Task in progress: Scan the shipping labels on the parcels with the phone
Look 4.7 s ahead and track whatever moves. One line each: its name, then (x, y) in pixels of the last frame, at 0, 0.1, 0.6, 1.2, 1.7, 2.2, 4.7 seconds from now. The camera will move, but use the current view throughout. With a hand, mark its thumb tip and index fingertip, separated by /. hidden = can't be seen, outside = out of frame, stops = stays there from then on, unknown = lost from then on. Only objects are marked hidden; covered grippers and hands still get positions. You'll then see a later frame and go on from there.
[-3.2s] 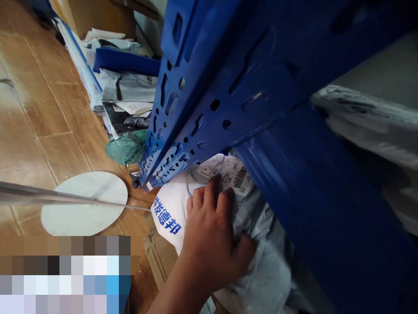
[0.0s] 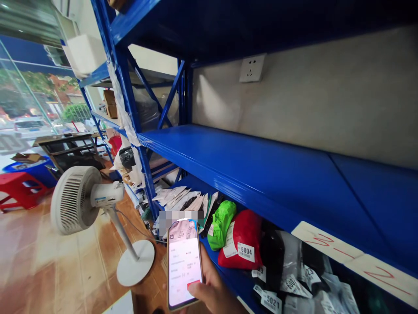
smartphone: (184, 262) (184, 261) (186, 259) (146, 275) (54, 302) outside outside

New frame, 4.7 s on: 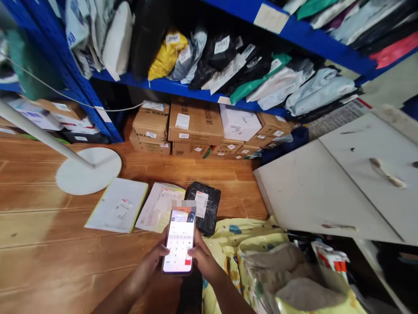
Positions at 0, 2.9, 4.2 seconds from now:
smartphone: (180, 240) (189, 238) (158, 226)
left hand: (170, 247)/(175, 224) (162, 241)/(164, 239) (144, 223)/(149, 212)
right hand: (187, 247)/(183, 224) (194, 251)/(189, 226) (162, 235)/(162, 215)

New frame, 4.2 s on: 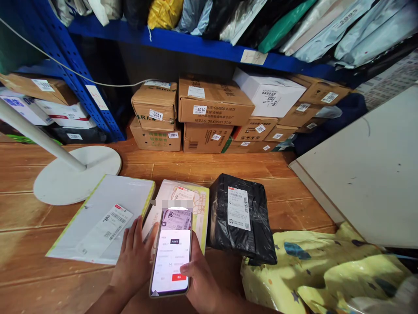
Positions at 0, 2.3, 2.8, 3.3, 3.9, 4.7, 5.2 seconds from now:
smartphone: (172, 251) outside outside outside outside stops
left hand: (148, 246)/(155, 225) (69, 262)/(67, 241) (65, 262)/(64, 240) (44, 259)/(65, 241) (51, 260)/(66, 242) stops
right hand: (182, 273)/(177, 228) outside outside/(46, 304) outside outside/(75, 270) outside/(68, 278) outside/(65, 278)

